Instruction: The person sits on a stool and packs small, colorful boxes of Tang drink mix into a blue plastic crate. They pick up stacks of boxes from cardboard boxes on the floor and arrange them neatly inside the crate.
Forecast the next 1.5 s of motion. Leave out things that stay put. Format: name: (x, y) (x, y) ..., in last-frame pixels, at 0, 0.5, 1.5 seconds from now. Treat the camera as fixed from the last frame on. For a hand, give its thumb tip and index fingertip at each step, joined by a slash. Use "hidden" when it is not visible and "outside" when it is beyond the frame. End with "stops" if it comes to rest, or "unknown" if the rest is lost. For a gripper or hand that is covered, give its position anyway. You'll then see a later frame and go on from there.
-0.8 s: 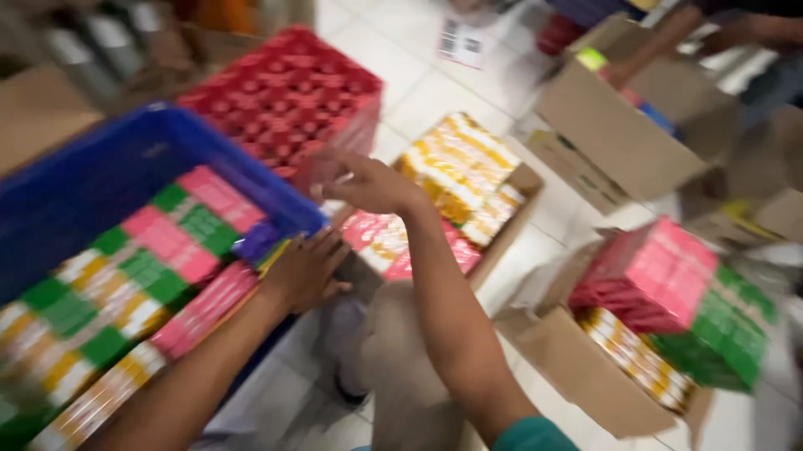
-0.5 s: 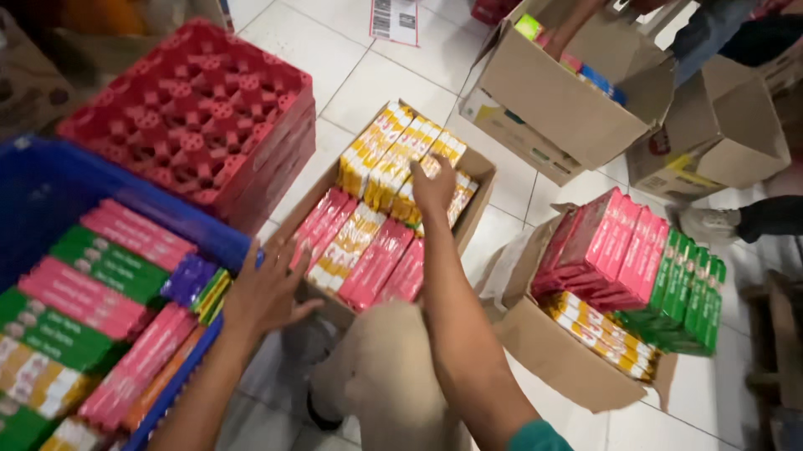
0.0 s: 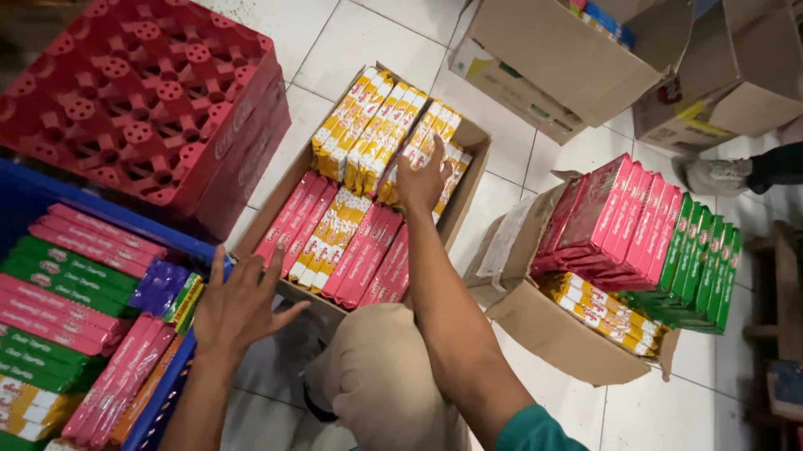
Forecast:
yellow and white wrapped pack of boxes: (419, 150) (428, 154) (370, 188)
left hand: (307, 301)/(280, 247) (309, 301)/(281, 252) (255, 295)/(250, 275)
right hand: (399, 158)/(436, 137) (396, 158)/(426, 139) (365, 203)/(367, 149)

